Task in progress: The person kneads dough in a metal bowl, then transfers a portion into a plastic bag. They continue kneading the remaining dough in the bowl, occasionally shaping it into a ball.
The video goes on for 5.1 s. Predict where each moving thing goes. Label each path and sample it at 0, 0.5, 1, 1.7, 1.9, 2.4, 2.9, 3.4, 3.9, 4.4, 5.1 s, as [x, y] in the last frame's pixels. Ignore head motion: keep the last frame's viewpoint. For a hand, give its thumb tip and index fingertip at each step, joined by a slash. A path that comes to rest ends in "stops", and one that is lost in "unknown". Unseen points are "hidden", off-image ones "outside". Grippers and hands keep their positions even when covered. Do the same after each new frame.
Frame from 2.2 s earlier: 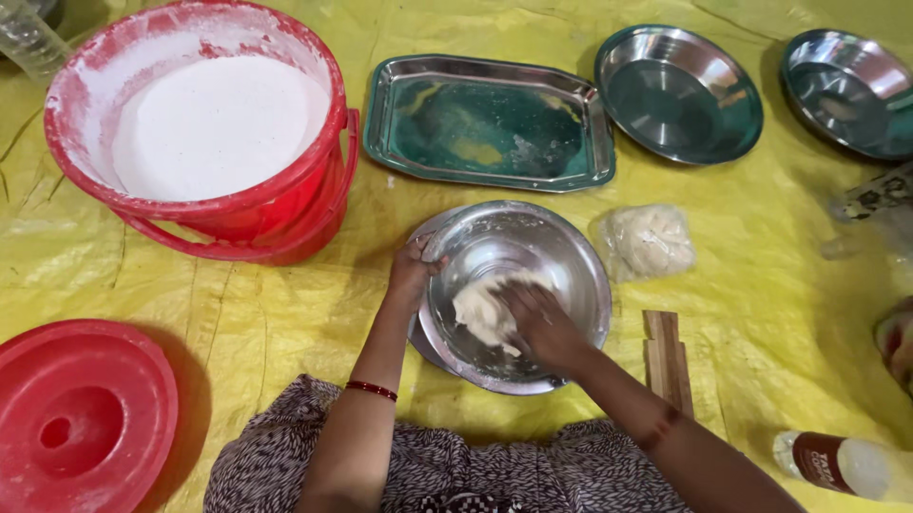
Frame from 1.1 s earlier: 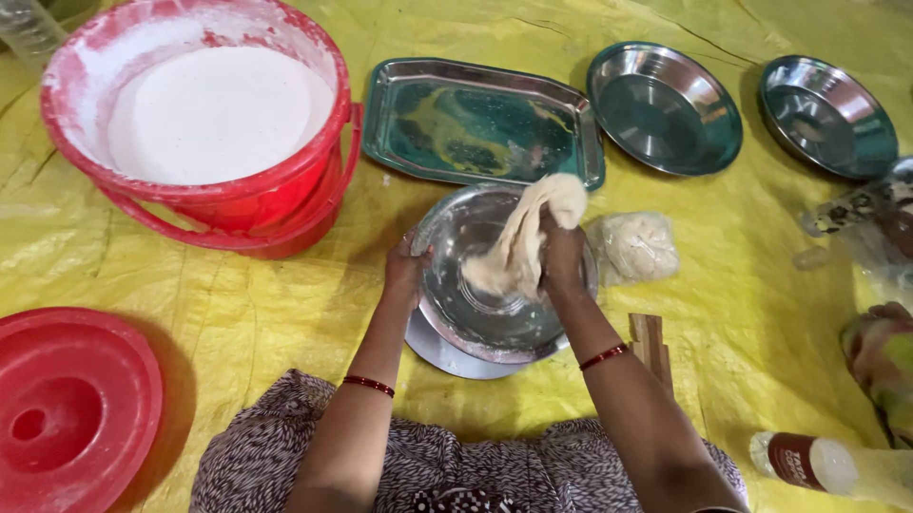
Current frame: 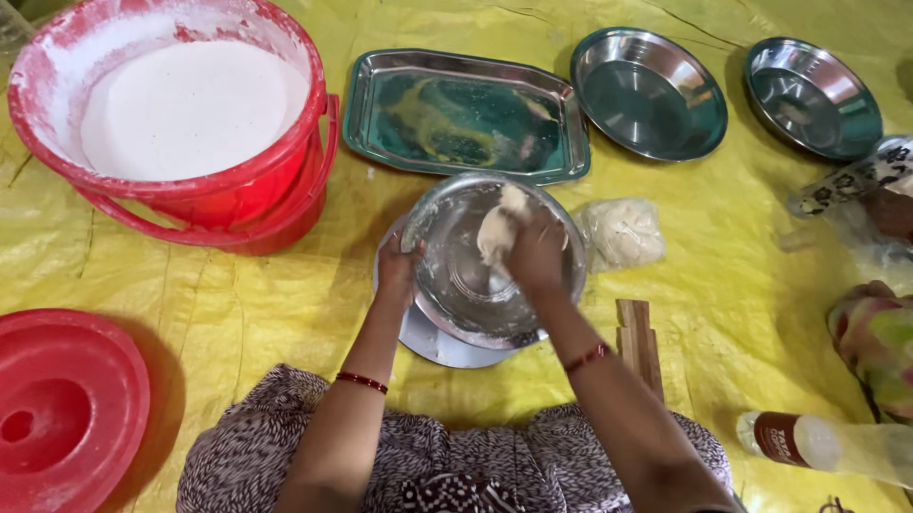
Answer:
unwrapped lump of dough: [504, 231] [493, 260] [482, 262] [466, 245] [457, 259] [458, 295] [462, 259] [480, 254] [491, 282] [492, 307] [468, 272]
left hand: [431, 233]/[424, 212] [400, 236]/[376, 213] [430, 247]/[386, 221] [414, 264]/[411, 220] [412, 267]/[401, 216] [411, 266]/[404, 219] [414, 271]/[406, 224] [417, 264]/[403, 217] [422, 274]/[412, 230] [420, 268]/[413, 230] [416, 278]/[414, 238]
right hand: [504, 253]/[518, 214] [524, 249]/[509, 228] [464, 267]/[492, 213] [470, 225]/[480, 215] [462, 250]/[472, 221] [474, 318]/[451, 245] [458, 259]/[473, 239] [509, 293]/[491, 273] [477, 240]/[504, 222] [501, 321]/[505, 278] [476, 250]/[478, 230]

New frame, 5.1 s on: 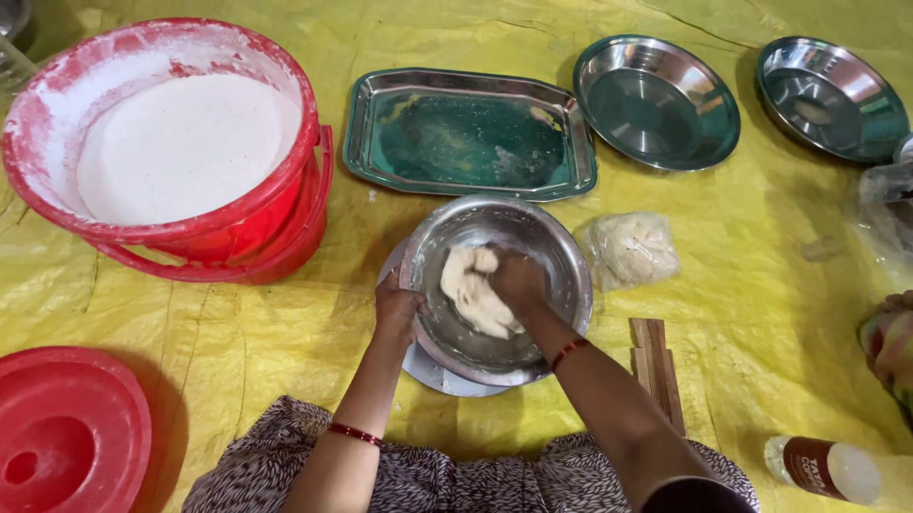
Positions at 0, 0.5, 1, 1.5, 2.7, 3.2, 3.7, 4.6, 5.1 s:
unwrapped lump of dough: [475, 291] [481, 308] [472, 315] [489, 273] [491, 262] [491, 317] [460, 302] [475, 289] [479, 292]
left hand: [423, 299]/[419, 257] [425, 288]/[424, 251] [423, 292]/[415, 248] [425, 287]/[421, 246] [424, 287]/[414, 249] [428, 285]/[425, 244] [427, 294]/[421, 251] [440, 269]/[399, 227] [437, 311]/[414, 270]
right hand: [482, 268]/[485, 247] [495, 327]/[493, 282] [471, 338]/[460, 266] [474, 247]/[482, 238] [472, 228]/[509, 206] [510, 336]/[532, 256] [466, 316]/[465, 270] [527, 269]/[507, 244] [513, 305]/[500, 277]

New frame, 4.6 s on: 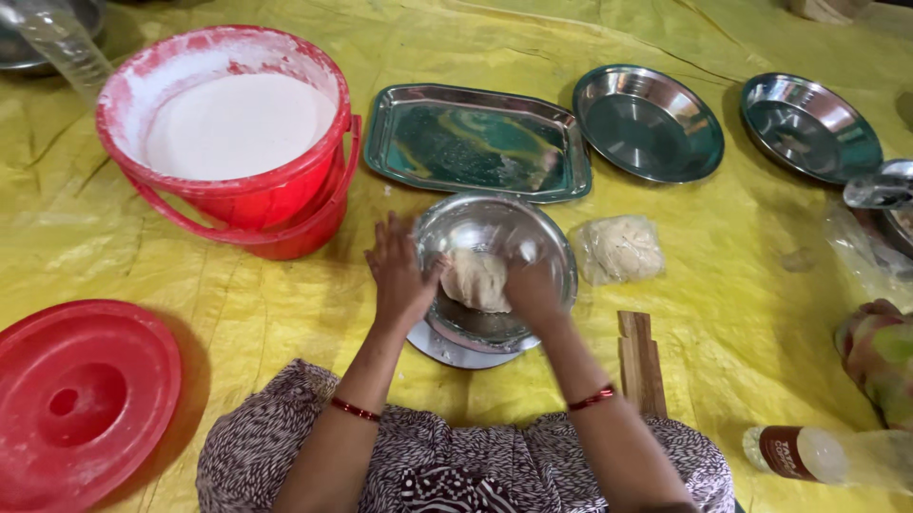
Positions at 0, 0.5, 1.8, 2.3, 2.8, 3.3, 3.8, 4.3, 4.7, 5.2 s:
steel mixing bowl: [494, 271] [494, 271] [494, 271] [491, 282] [497, 286] stops
unwrapped lump of dough: [476, 279] [480, 281] [484, 285] [469, 285] [462, 274] [488, 306] [468, 287] [492, 265] [481, 299] [469, 261]
left hand: [446, 258]/[410, 219] [441, 298]/[422, 261] [434, 268]/[423, 253] [428, 264]/[423, 247] [426, 268]/[423, 257] [430, 272]/[424, 256] [431, 278]/[424, 263] [431, 272]/[424, 257] [436, 279]/[430, 265] [431, 272]/[425, 263]
right hand: [525, 265]/[507, 242] [511, 297]/[500, 272] [549, 305]/[538, 302] [470, 319]/[461, 269] [441, 243]/[452, 233] [509, 328]/[501, 286] [465, 282]/[473, 257] [504, 289]/[484, 256] [492, 334]/[466, 290] [462, 222]/[475, 227]

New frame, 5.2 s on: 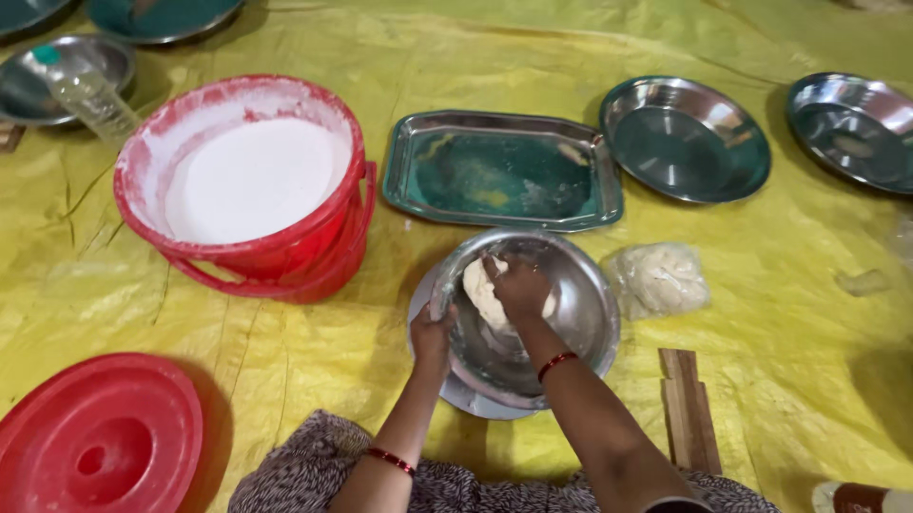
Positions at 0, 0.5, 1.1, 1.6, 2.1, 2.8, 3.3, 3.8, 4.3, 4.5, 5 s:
steel mixing bowl: [525, 318] [526, 315] [529, 325] [526, 294] [529, 301] [526, 295] stops
unwrapped lump of dough: [494, 292] [524, 340] [506, 336] [507, 343] [513, 307] [519, 300] stops
left hand: [455, 304]/[448, 294] [465, 306]/[453, 288] [454, 304]/[451, 292] [456, 304]/[451, 297] [464, 315]/[441, 289] [445, 282]/[443, 285] [410, 276]/[418, 273] [410, 278]/[417, 277] [414, 283]/[422, 282] [429, 281]/[427, 276] [447, 291]/[438, 287]
right hand: [485, 253]/[499, 255] [557, 354]/[554, 332] [494, 314]/[519, 307] [523, 377]/[521, 319] [509, 297]/[538, 275] [472, 361]/[467, 355] [461, 400]/[449, 369] [506, 410]/[490, 405] [508, 407]/[491, 399] [518, 412]/[515, 410] [535, 288]/[545, 281]

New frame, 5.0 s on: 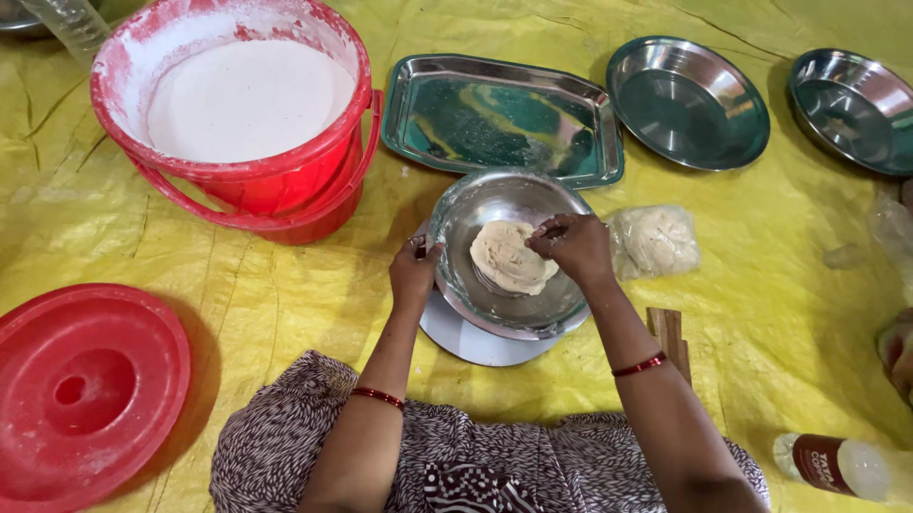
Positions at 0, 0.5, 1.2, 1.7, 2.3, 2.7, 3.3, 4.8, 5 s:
steel mixing bowl: [515, 254] [517, 263] [513, 263] [510, 265] [514, 266] [517, 269] [517, 267] [518, 275] [520, 277]
unwrapped lump of dough: [512, 256] [488, 267] [508, 296] [481, 281] [537, 282] [524, 289] [513, 287] [508, 273] [492, 269]
left hand: [441, 243]/[431, 239] [451, 280]/[437, 240] stops
right hand: [530, 244]/[540, 238] [491, 271]/[483, 231] [544, 311]/[523, 275] [483, 272]/[474, 251] [558, 280]/[559, 249] [510, 247]/[556, 228] [519, 281]/[525, 254] [544, 295]/[526, 263] [500, 320]/[469, 286]

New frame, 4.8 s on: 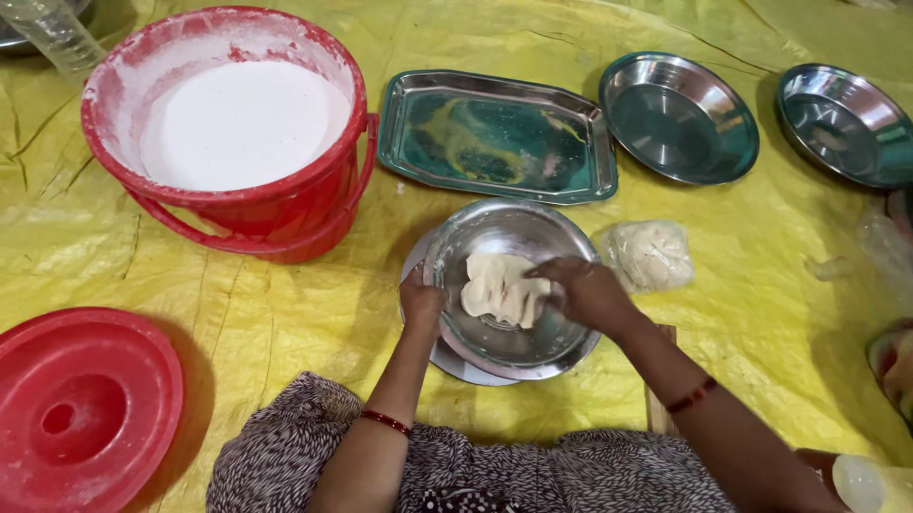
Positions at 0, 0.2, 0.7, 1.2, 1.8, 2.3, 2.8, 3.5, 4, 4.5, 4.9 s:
unwrapped lump of dough: [504, 289] [488, 287] [476, 276] [526, 321] [496, 265] [511, 289] [511, 289] [506, 295] [512, 288] stops
left hand: [445, 293]/[439, 259] [443, 291]/[440, 259] [434, 287]/[433, 257] [436, 288]/[434, 252] [430, 291]/[429, 272] [440, 287]/[439, 255] [440, 292]/[435, 253] [441, 298]/[402, 283] [436, 286]/[411, 257] [420, 276]/[380, 249] [439, 288]/[408, 249]
right hand: [540, 311]/[521, 279] [497, 337]/[465, 303] [456, 263]/[456, 240] [540, 350]/[532, 299] [490, 257]/[504, 233] [540, 268]/[538, 253] [526, 218]/[536, 248] [477, 234]/[496, 259] [525, 200]/[528, 234] [576, 241]/[529, 252] [715, 356]/[699, 364]

